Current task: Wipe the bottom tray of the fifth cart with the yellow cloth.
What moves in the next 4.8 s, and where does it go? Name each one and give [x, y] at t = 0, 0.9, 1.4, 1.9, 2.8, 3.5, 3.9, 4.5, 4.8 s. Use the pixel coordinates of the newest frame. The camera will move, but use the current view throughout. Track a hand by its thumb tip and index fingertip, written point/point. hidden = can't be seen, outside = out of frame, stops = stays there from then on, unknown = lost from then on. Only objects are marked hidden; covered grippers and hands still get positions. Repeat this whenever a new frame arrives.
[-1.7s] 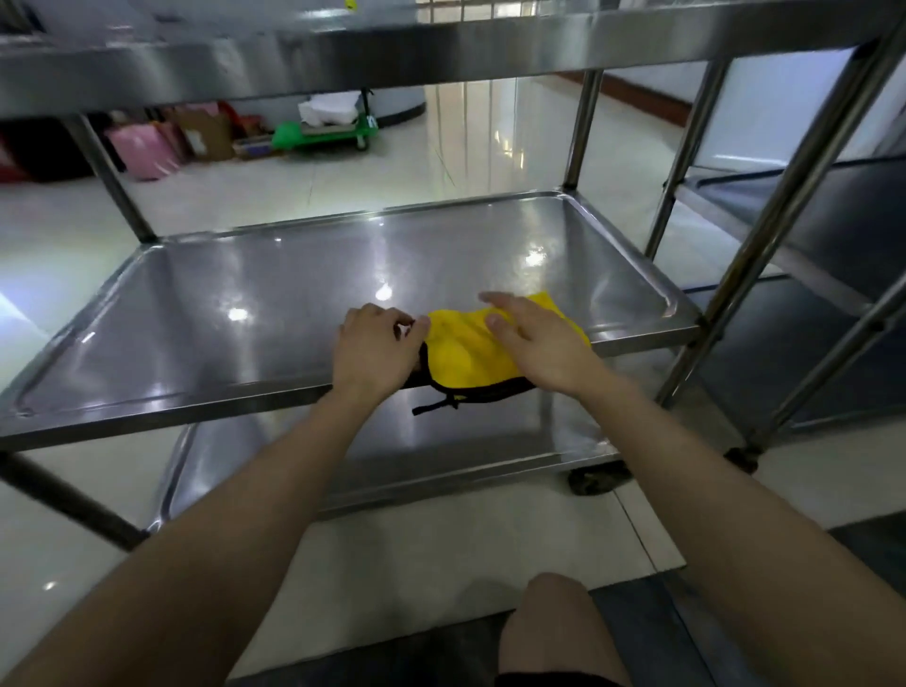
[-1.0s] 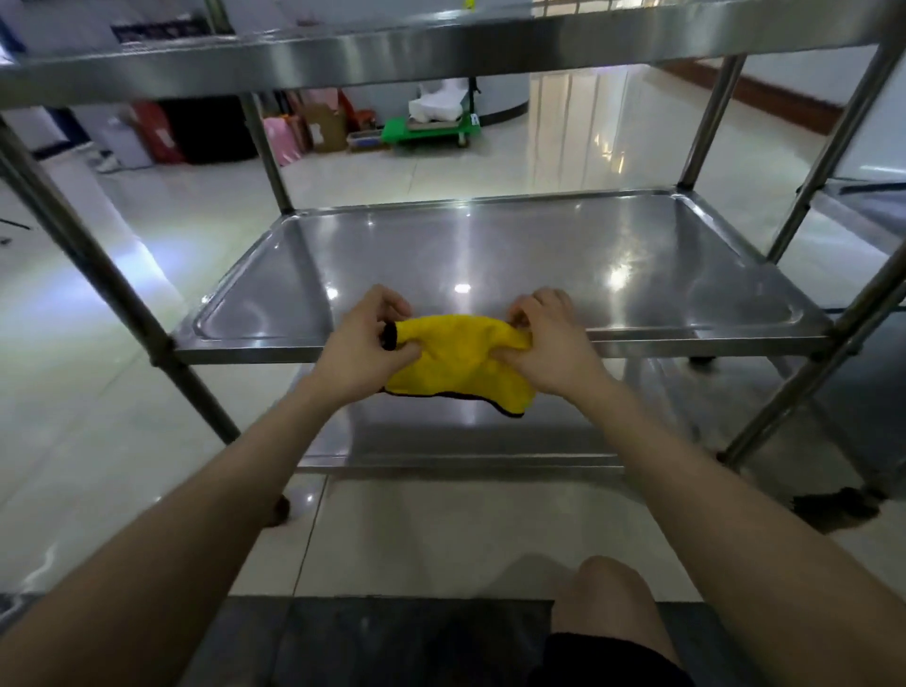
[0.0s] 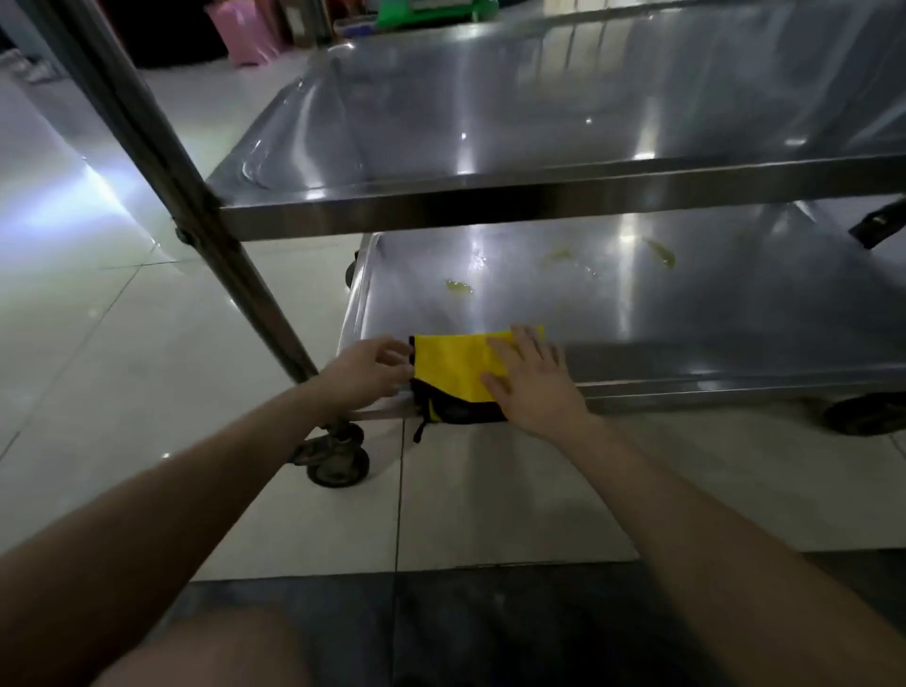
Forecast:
yellow cloth with black trim: [474, 374] [464, 368] [416, 321] [535, 341] [458, 347] [431, 331] [508, 357] [499, 303] [413, 350]
left hand: [414, 373]/[415, 356] [319, 336]/[315, 357] [318, 343]/[309, 362] [320, 341]/[314, 358] [314, 345]/[306, 360] [316, 339]/[313, 352] [318, 347]/[312, 357] [319, 343]/[315, 361] [316, 348]/[313, 371]
right hand: [486, 377]/[495, 341] [438, 386]/[443, 344] [382, 339]/[392, 306] [505, 353]/[513, 316] [427, 362]/[426, 329] [389, 346]/[406, 315] [480, 370]/[476, 337] [464, 310]/[477, 285] [385, 369]/[381, 339]

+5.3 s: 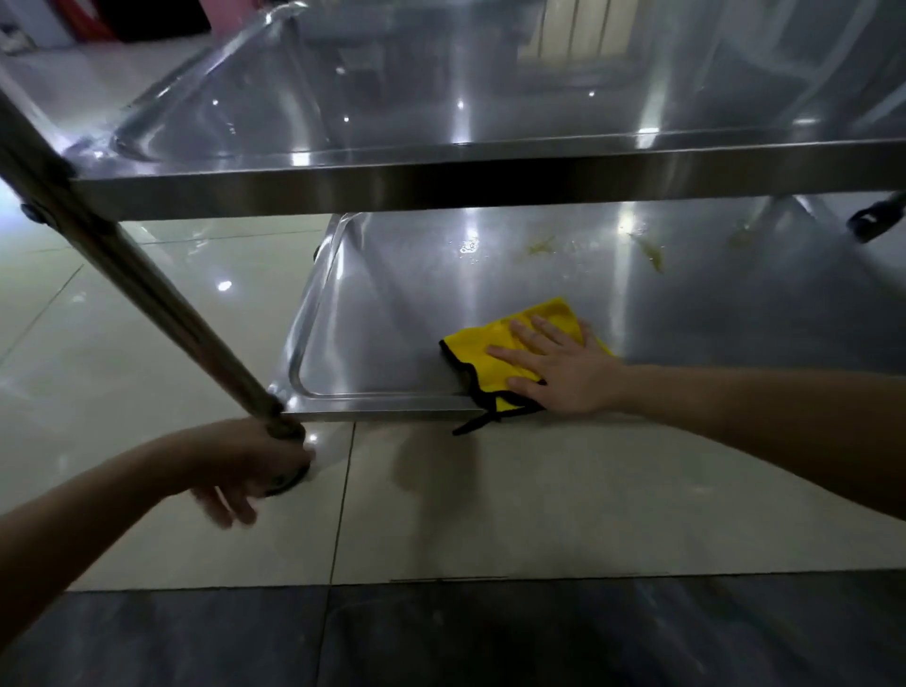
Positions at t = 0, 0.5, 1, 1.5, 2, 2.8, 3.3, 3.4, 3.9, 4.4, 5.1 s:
yellow cloth with black trim: [520, 354] [565, 348] [799, 325] [615, 300] [741, 305] [843, 302] [673, 341] [706, 344] [793, 286] [819, 357] [648, 333]
left hand: [318, 452]/[278, 471] [490, 324]/[483, 308] [575, 353]/[539, 312] [573, 353]/[532, 309] [579, 354]/[541, 307] [584, 352]/[542, 309] [601, 333]/[582, 307] [619, 341]/[596, 325] [615, 348]/[596, 323] [625, 345]/[591, 325] [503, 333]/[512, 317]
right hand: [507, 376]/[492, 341] [538, 367]/[528, 334] [740, 315]/[762, 294] [586, 310]/[580, 282] [689, 304]/[700, 279] [787, 290]/[801, 273] [649, 362]/[632, 331] [685, 363]/[667, 332] [750, 286]/[752, 264] [802, 374]/[785, 341] [612, 349]/[605, 314]

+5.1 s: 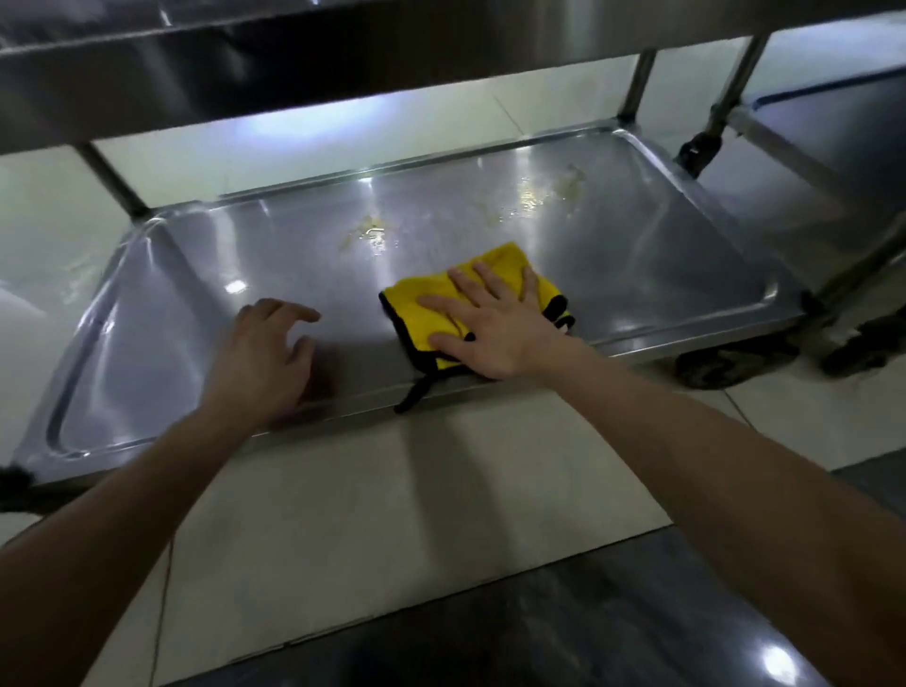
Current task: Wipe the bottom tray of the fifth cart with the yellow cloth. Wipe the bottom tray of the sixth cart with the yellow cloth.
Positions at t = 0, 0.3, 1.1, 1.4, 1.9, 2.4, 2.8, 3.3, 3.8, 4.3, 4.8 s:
yellow cloth with black trim: [471, 307] [402, 280] [269, 337] [222, 384] [130, 396] [46, 518] outside hidden hidden hidden hidden
left hand: [301, 341]/[314, 320] [235, 386]/[262, 359] [102, 428]/[140, 389] [35, 445]/[66, 418] outside outside outside unknown
right hand: [433, 334]/[427, 295] [357, 306]/[359, 272] [227, 376]/[223, 343] [187, 433]/[179, 389] [96, 456]/[86, 417] [112, 506]/[54, 507] outside unknown

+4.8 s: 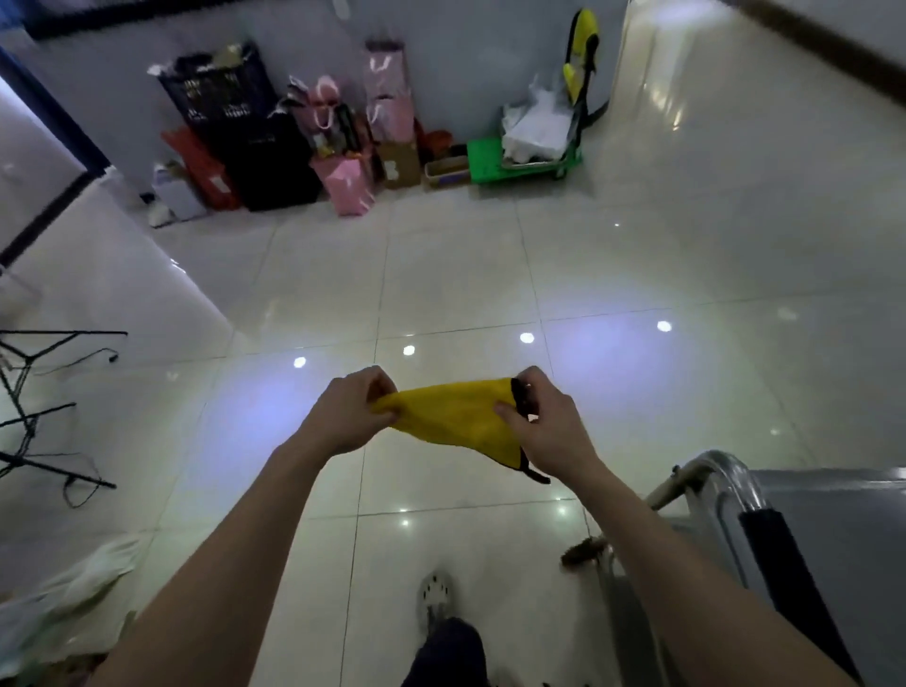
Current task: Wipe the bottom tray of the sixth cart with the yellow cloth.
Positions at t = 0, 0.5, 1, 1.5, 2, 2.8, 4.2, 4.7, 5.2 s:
yellow cloth with black trim: [456, 416] [642, 305] [787, 319] [890, 344] outside [831, 494] [901, 631] outside [849, 589]
left hand: [394, 417]/[392, 401] [550, 252]/[556, 247] [745, 225]/[752, 226] outside outside [870, 506]/[879, 517] outside outside outside
right hand: [499, 405]/[513, 395] [667, 299]/[661, 290] [802, 319]/[809, 312] [901, 350]/outside outside [814, 495]/[821, 507] outside outside [864, 574]/[876, 610]

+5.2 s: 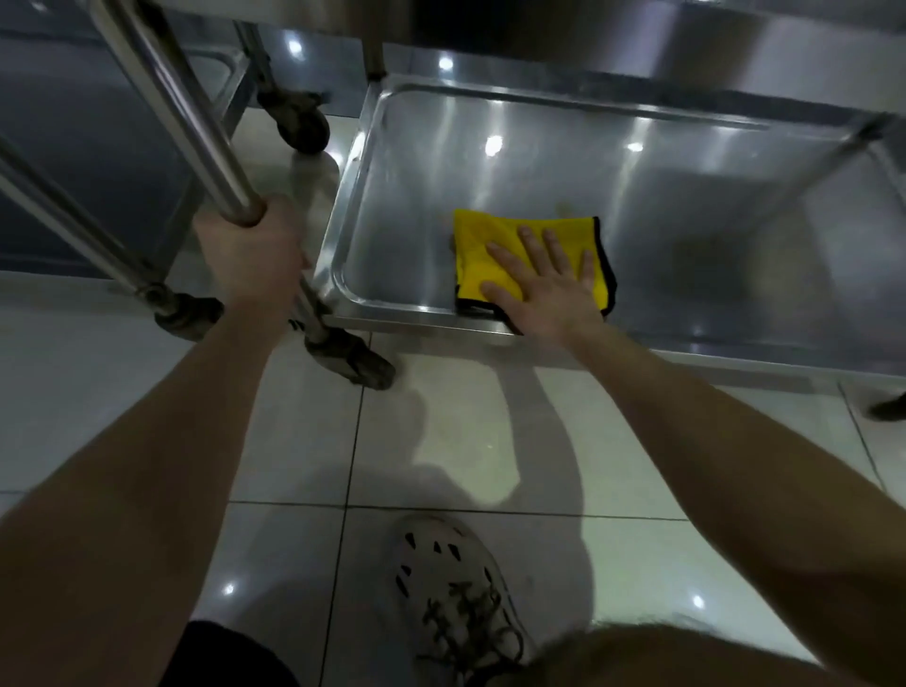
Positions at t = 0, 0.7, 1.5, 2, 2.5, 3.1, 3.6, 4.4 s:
yellow cloth with black trim: [531, 265] [411, 167] [577, 282] [523, 268] [447, 173] [538, 273] [624, 178] [655, 287]
left hand: [280, 198]/[291, 205] [278, 210]/[284, 246] [289, 185]/[289, 218] [275, 208]/[274, 217] [258, 202]/[261, 214] [464, 254]/[449, 254] [539, 283]/[493, 250] [549, 278]/[529, 236]
right hand: [487, 283]/[497, 242] [357, 184]/[374, 157] [525, 305]/[538, 262] [481, 289]/[473, 243] [402, 185]/[405, 147] [499, 300]/[483, 253] [584, 177]/[592, 147] [615, 305]/[606, 259]

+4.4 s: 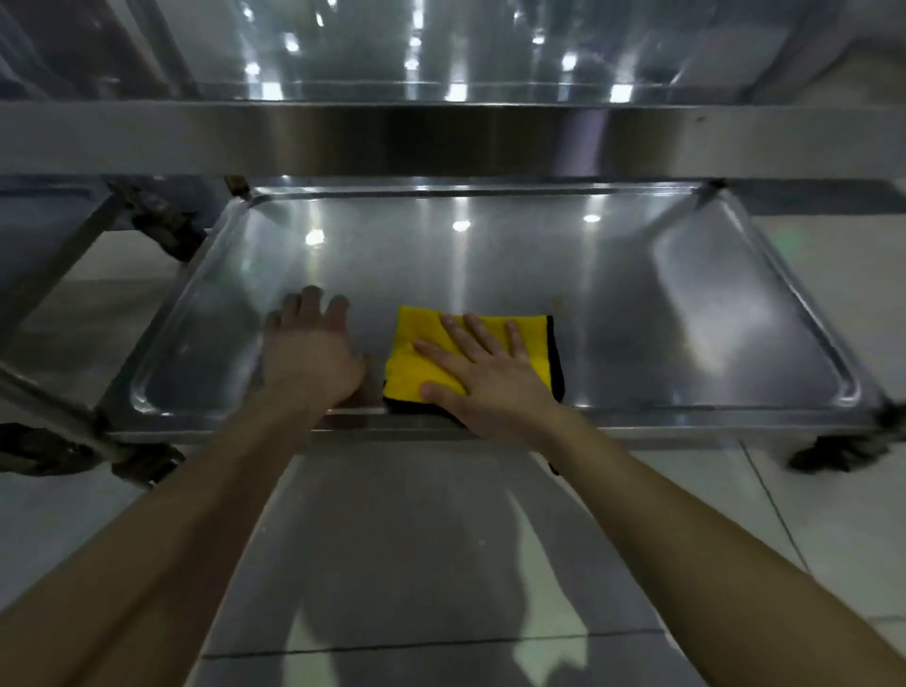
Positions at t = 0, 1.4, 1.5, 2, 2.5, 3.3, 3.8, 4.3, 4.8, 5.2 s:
yellow cloth with black trim: [473, 360] [589, 364] [627, 372] [721, 337] [655, 247] [755, 302] [706, 301] [613, 367] [418, 305] [344, 225]
left hand: [355, 363]/[337, 322] [436, 337]/[425, 311] [436, 337]/[424, 312] [580, 341]/[554, 290] [571, 333]/[548, 282] [574, 336]/[549, 286] [574, 327]/[551, 280] [464, 307]/[463, 286] [264, 351]/[261, 332] [260, 350]/[256, 327]
right hand: [426, 384]/[422, 337] [546, 377]/[538, 334] [592, 387]/[583, 339] [683, 345]/[678, 303] [608, 244]/[619, 222] [709, 299]/[714, 266] [661, 301]/[665, 271] [565, 388]/[556, 338] [370, 333]/[366, 289] [293, 240]/[302, 213]

